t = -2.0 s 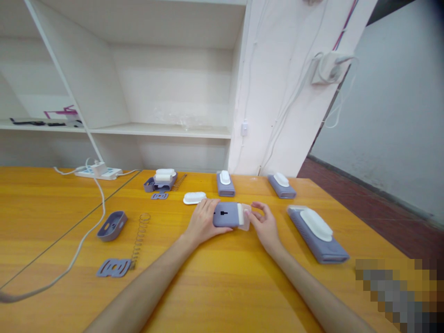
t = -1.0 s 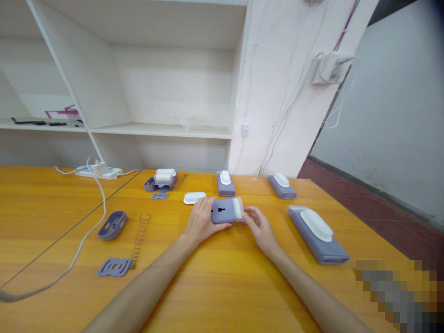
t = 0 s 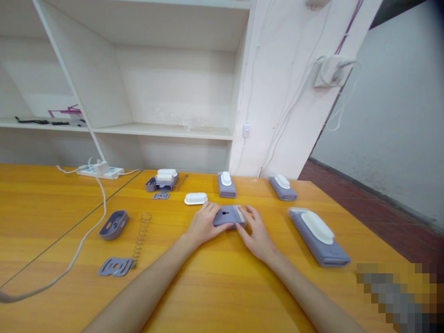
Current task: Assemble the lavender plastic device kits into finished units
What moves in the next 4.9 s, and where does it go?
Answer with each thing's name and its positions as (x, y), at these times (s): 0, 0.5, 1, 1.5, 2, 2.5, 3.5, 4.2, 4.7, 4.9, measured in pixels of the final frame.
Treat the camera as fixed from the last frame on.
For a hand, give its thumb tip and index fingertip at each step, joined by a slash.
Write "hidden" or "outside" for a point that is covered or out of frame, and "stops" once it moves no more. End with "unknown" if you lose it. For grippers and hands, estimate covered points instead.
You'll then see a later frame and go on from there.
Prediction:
white oval mounting piece: (196, 198) (199, 198) (200, 199) (203, 192) (224, 206) stops
left hand: (230, 225)/(225, 211) (206, 201)/(204, 195) (203, 205)/(198, 197) (205, 200)/(203, 191) (214, 214)/(223, 205) (214, 212)/(223, 202) (214, 210)/(220, 199) (212, 210)/(219, 200) (216, 210)/(217, 200) (225, 213)/(215, 199)
right hand: (240, 225)/(238, 210) (235, 230)/(236, 219) (237, 227)/(238, 217) (240, 225)/(238, 210) (239, 227)/(236, 212) (238, 227)/(236, 212) (237, 228)/(236, 209) (238, 228)/(234, 210) (238, 228)/(236, 209) (237, 228)/(240, 208)

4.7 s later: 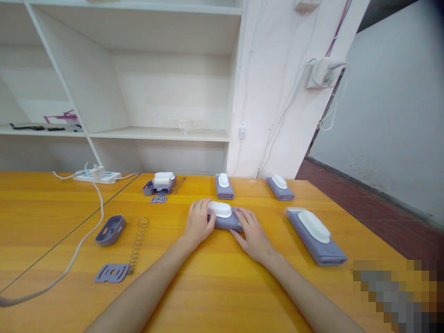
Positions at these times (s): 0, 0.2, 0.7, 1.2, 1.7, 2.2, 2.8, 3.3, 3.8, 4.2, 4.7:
left hand: (213, 212)/(214, 202) (222, 215)/(212, 201) (222, 216)/(211, 201) (219, 214)/(211, 204) (219, 215)/(213, 205) (219, 216)/(213, 204) (224, 219)/(217, 206) (225, 218)/(212, 208) (226, 224)/(214, 210) stops

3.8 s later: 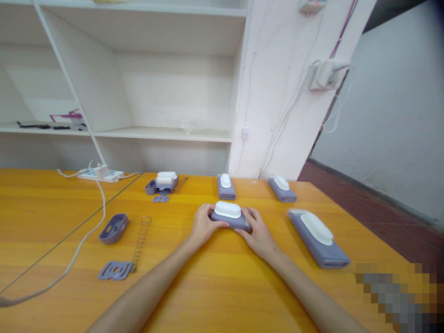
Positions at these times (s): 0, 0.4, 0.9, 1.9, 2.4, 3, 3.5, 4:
long metal coil spring: (140, 244) (140, 244) (140, 244) (140, 244) (144, 240) (202, 252) (227, 221) (226, 220)
lavender oval end cap: (114, 228) (114, 228) (114, 228) (114, 228) (114, 228) (114, 228) (114, 228) (138, 221)
left hand: (228, 225)/(217, 210) (227, 223)/(216, 210) (228, 224)/(216, 210) (223, 218)/(220, 207) (170, 226)/(163, 224) (210, 250)/(208, 246) (179, 220)/(173, 215) (140, 227)/(135, 220)
right hand: (239, 228)/(241, 209) (240, 228)/(241, 209) (239, 229)/(240, 210) (240, 226)/(243, 209) (240, 225)/(247, 224) (229, 247)/(217, 239) (234, 232)/(230, 222) (235, 231)/(232, 218)

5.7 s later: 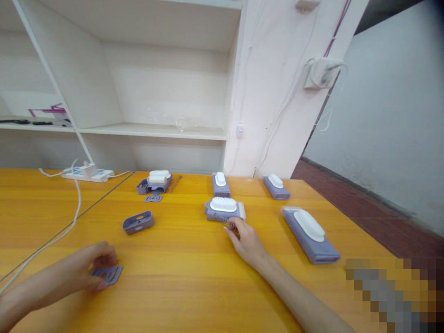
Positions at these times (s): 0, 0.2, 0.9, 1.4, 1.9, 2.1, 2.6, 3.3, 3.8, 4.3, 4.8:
long metal coil spring: (222, 211) (222, 214) (233, 211) (240, 212) (247, 215) (249, 214) (249, 222) (252, 239) (252, 235) stops
lavender slotted plate: hidden (119, 277) (215, 232) (222, 228) stops

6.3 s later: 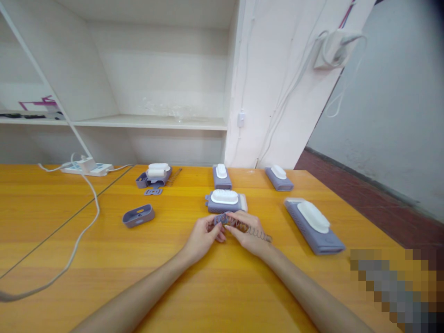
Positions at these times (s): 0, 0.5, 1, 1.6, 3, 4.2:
long metal coil spring: (250, 230) (249, 234) (235, 245) (234, 250) (236, 238) (239, 235)
left hand: (226, 222)/(226, 226) (224, 223)/(224, 227) (221, 225)/(222, 226) (223, 225)/(224, 224) (222, 222)/(219, 210) (222, 223)/(220, 208)

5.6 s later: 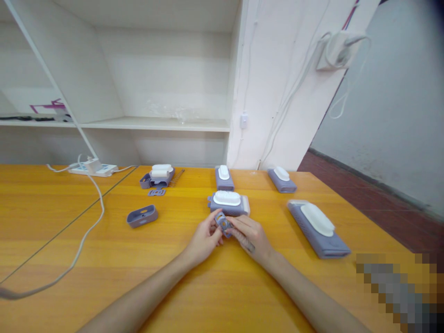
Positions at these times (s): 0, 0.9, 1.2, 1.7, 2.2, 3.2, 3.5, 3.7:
long metal coil spring: (241, 239) (241, 227) (244, 226) (247, 226) (246, 228) (246, 224) (244, 224) (237, 221)

